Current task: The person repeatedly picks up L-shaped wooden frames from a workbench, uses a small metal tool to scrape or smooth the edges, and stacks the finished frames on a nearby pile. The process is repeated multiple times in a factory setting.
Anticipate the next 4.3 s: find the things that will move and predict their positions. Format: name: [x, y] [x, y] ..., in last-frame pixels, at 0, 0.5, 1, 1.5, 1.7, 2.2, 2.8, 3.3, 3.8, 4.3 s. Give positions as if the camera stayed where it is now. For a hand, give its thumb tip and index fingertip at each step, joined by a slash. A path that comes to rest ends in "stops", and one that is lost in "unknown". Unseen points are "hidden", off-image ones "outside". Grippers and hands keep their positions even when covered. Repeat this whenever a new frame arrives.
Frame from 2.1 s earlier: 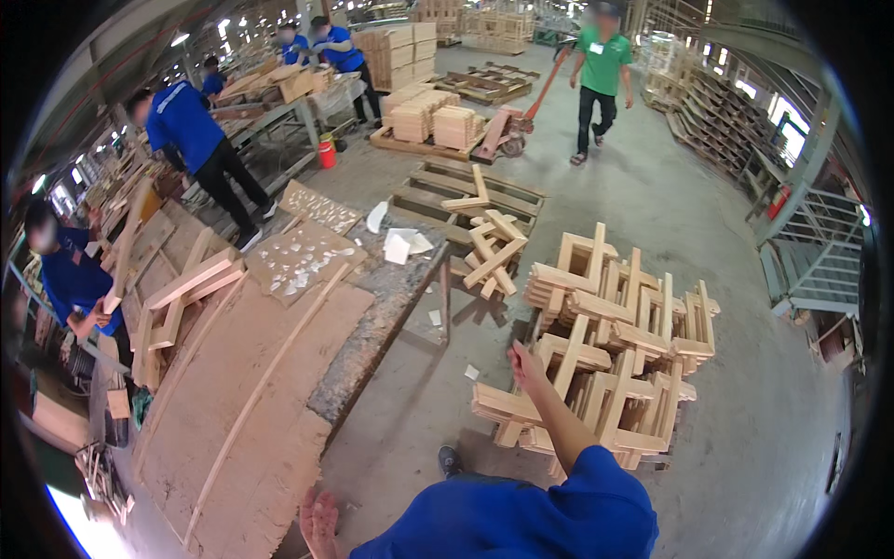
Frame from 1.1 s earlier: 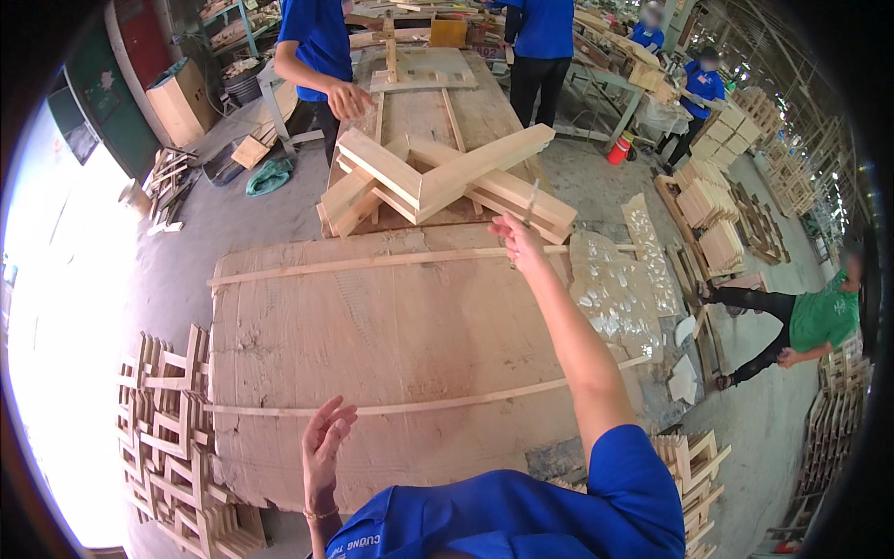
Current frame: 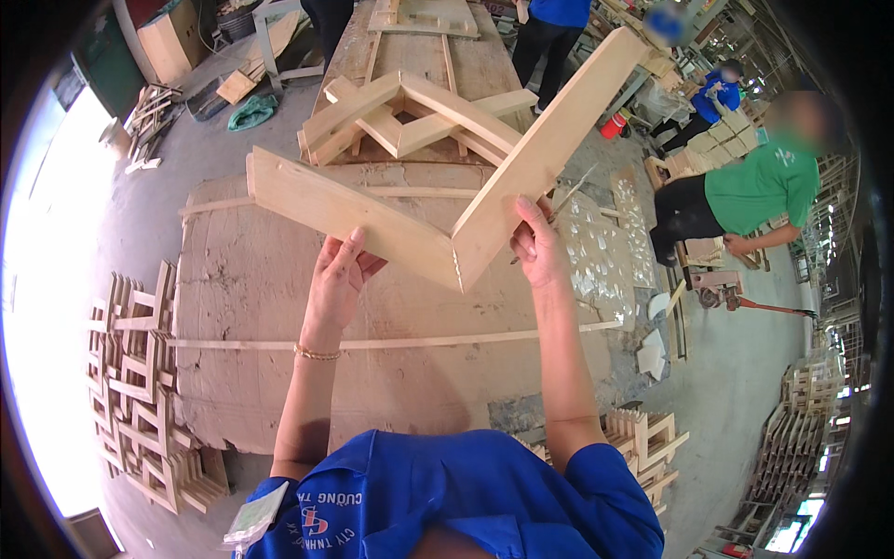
small metal scraping tool: [570, 194] [588, 202] [549, 237] [494, 285] [549, 308] [473, 167] [440, 207] [453, 247] [571, 271] [570, 452]
L-shaped wooden frame: [514, 189] [525, 205] [505, 172] [496, 168] [483, 155] [489, 192] [481, 205] [492, 220] [496, 270] [540, 414]
left hand: [354, 230]/[367, 221] [389, 313]/[385, 250] [353, 250]/[377, 202] [349, 245]/[373, 203] [359, 255]/[362, 205] [408, 285]/[408, 255] [399, 291]/[407, 276] [403, 292]/[411, 284] [389, 296]/[395, 292] [477, 361]/[467, 361]
right hand: [524, 198]/[518, 194] [536, 210]/[536, 218] [575, 283]/[562, 240] [560, 292]/[532, 281] [606, 307]/[589, 290] [529, 204]/[521, 177] [488, 226]/[474, 214] [484, 262]/[479, 253] [584, 295]/[587, 291] [559, 467]/[548, 471]

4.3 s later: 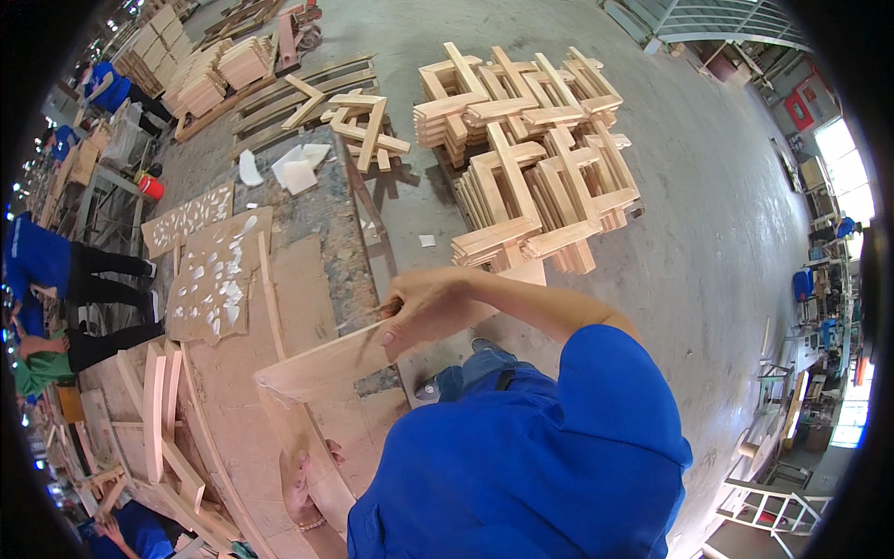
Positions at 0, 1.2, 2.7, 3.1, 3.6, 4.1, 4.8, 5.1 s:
small metal scraping tool: [377, 328] [460, 466] outside outside outside outside [489, 551] [496, 551]
L-shaped wooden frame: [349, 356] [484, 519] outside outside outside outside stops
left hand: [301, 453]/[316, 439] [543, 557]/[546, 544] outside outside outside outside outside outside
right hand: [394, 348]/[411, 343] [492, 470]/[486, 457] outside outside outside outside outside/[499, 555] [500, 558]/[506, 554]

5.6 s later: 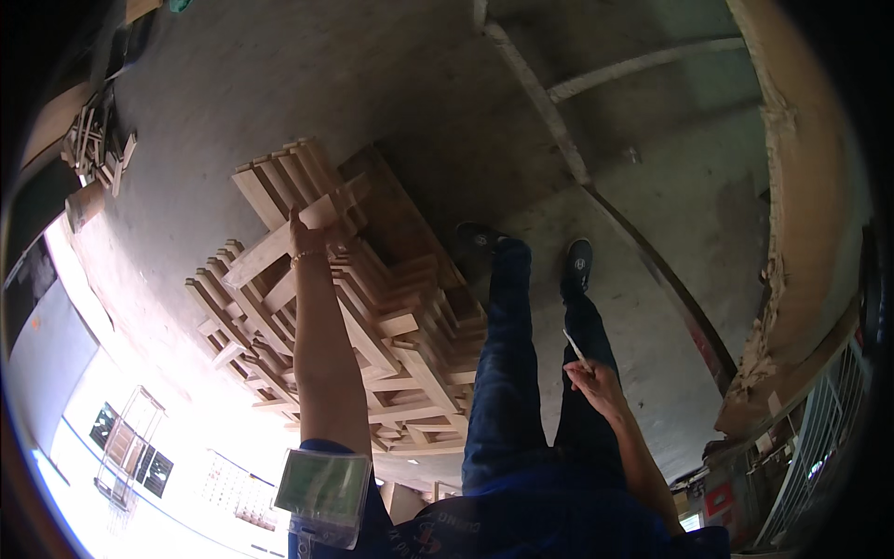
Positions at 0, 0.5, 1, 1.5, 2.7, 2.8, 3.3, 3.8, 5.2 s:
small metal scraping tool: [576, 349] [608, 352] [610, 356] [636, 379] [615, 404] [617, 405] [622, 400] stops
left hand: [294, 199]/[313, 199] [306, 198]/[327, 199] [367, 274]/[379, 256] [526, 388]/[521, 379] [549, 416]/[544, 403] [549, 416]/[545, 403] [556, 416]/[550, 403] [558, 416]/[552, 402] [571, 432]/[562, 410]
right hand: [572, 368]/[569, 369] [600, 372]/[600, 371] [595, 377]/[593, 389] [624, 396]/[617, 405] [598, 421]/[590, 426] [601, 421]/[591, 426] [604, 424]/[599, 421] [606, 425]/[603, 419] [609, 419]/[601, 420]

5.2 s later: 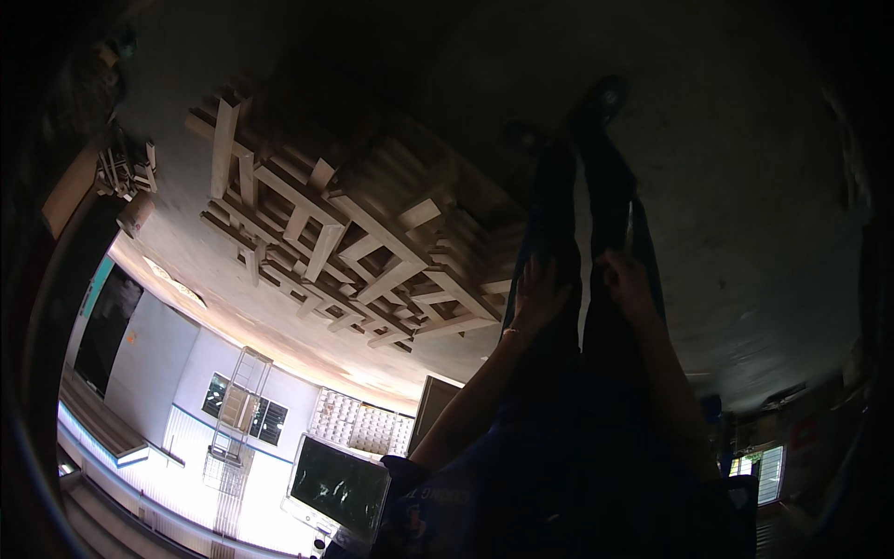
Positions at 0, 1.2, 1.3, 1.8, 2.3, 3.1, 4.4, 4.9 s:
small metal scraping tool: [629, 228] [664, 157] [730, 152] [819, 183] hidden hidden hidden hidden
left hand: [570, 287]/[551, 254] [488, 316]/[501, 317] [517, 323]/[522, 308] [499, 274]/[506, 252] [214, 266]/[224, 218] unknown
right hand: [606, 256]/[600, 261] [640, 177]/[629, 186] [705, 163]/[695, 171] [799, 172]/[795, 179] unknown

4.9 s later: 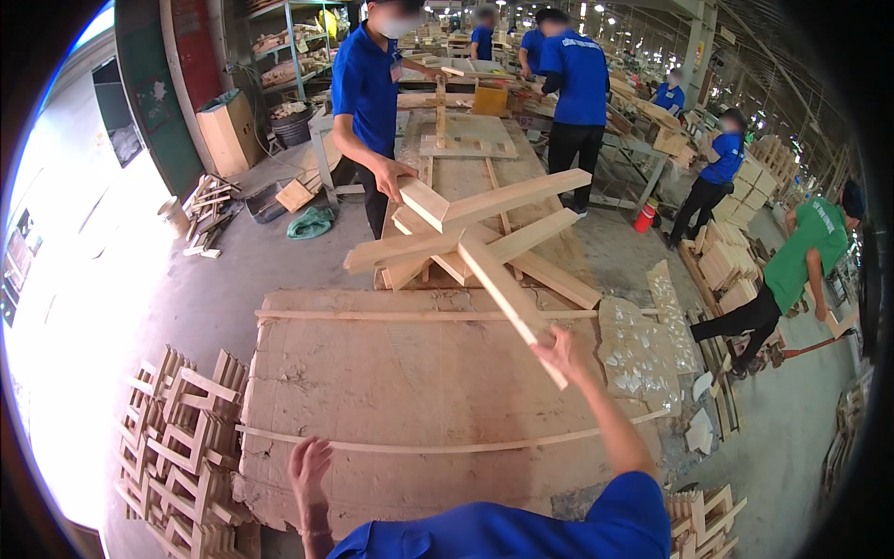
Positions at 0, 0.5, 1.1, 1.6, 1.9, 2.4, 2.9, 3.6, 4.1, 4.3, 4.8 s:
small metal scraping tool: hidden hidden [374, 339] [361, 388] [471, 361] [346, 345] [354, 388] [501, 522] outside outside outside
L-shaped wooden frame: [500, 284] [365, 367] [363, 403] [365, 408] [281, 374] [273, 423] [289, 440] [457, 439] outside outside hidden
left hand: [315, 448]/[317, 438] [388, 399]/[389, 384] [393, 464]/[393, 439] [390, 458]/[393, 432] [275, 425]/[311, 425] [281, 486]/[274, 499] [274, 487]/[270, 492] [426, 482]/[425, 493] outside outside outside
right hand: [531, 349]/[546, 339] [453, 461]/[465, 436] [407, 379]/[394, 358] [399, 416]/[387, 400] [480, 402]/[478, 384] [379, 365]/[362, 353] [382, 421]/[372, 408] [486, 532]/[473, 525] outside outside outside

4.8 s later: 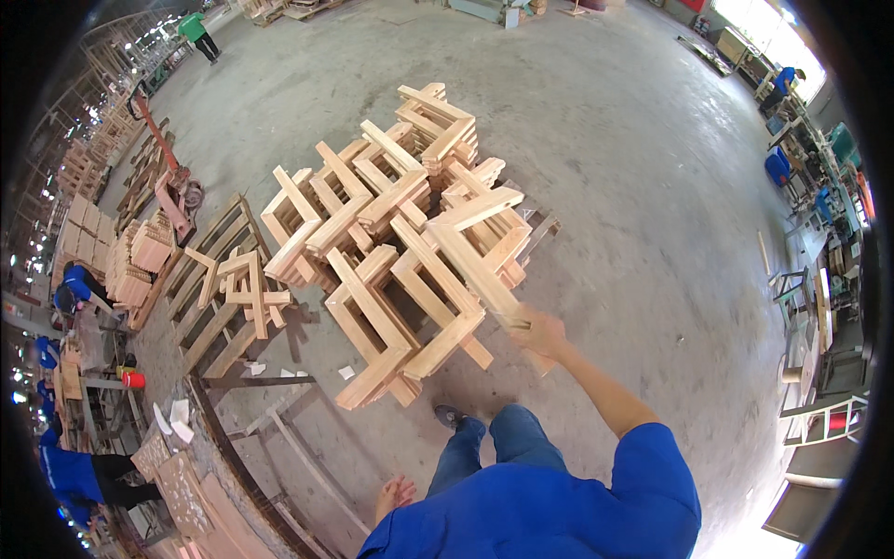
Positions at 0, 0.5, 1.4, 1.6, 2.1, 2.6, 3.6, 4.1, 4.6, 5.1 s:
small metal scraping tool: [514, 327] [499, 237] [512, 277] [513, 273] [519, 270] [480, 351] [161, 521] [166, 539] [247, 539] outside
L-shaped wooden frame: [472, 268] [480, 185] [474, 201] [472, 198] [469, 201] [478, 243] hidden hidden hidden hidden
left hand: [395, 473]/[400, 471] [403, 486]/[400, 490] [469, 494]/[462, 501] [485, 503]/[476, 507] [492, 513]/[484, 510] [520, 535]/[509, 533] outside outside outside outside
right hand: [511, 337]/[516, 310] [500, 245]/[505, 225] [511, 283]/[517, 266] [512, 282]/[518, 266] [514, 283]/[531, 264] [479, 362]/[486, 363] [172, 536]/[178, 527] [181, 552]/[188, 550] [263, 553]/[278, 556] outside

